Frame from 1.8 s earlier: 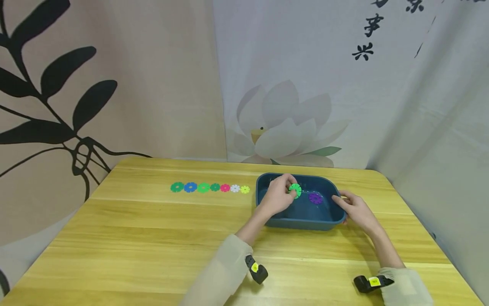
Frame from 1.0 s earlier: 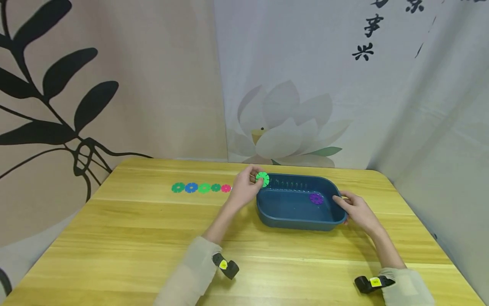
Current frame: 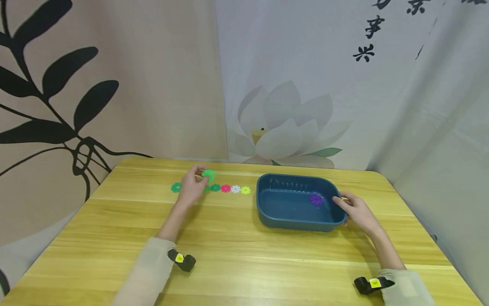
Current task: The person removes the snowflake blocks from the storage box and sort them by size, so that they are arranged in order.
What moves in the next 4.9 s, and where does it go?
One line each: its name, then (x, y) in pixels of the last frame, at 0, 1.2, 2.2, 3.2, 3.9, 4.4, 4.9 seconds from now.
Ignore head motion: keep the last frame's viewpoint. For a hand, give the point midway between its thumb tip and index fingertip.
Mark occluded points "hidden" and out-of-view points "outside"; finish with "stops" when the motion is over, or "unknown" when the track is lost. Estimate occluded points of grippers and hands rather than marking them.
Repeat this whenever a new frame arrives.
light green snowflake block: (208, 176) (164, 185) hidden (165, 187) stops
left hand: (204, 173) (158, 183) (176, 179) (237, 181) (274, 190) (292, 194) (312, 199)

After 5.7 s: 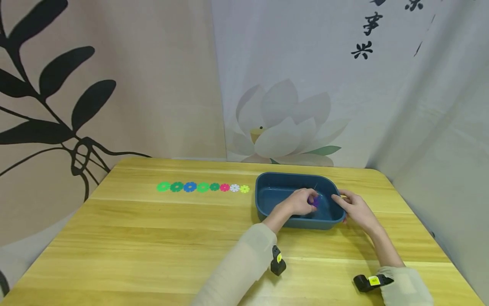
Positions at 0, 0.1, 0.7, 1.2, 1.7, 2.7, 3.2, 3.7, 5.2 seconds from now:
purple snowflake block: (314, 201) (313, 204) (310, 207) (308, 198) (290, 188) (232, 177) (195, 177) (168, 177) (149, 185)
left hand: (312, 203) (310, 203) (306, 206) (305, 193) (286, 185) (228, 174) (191, 174) (163, 173) (143, 183)

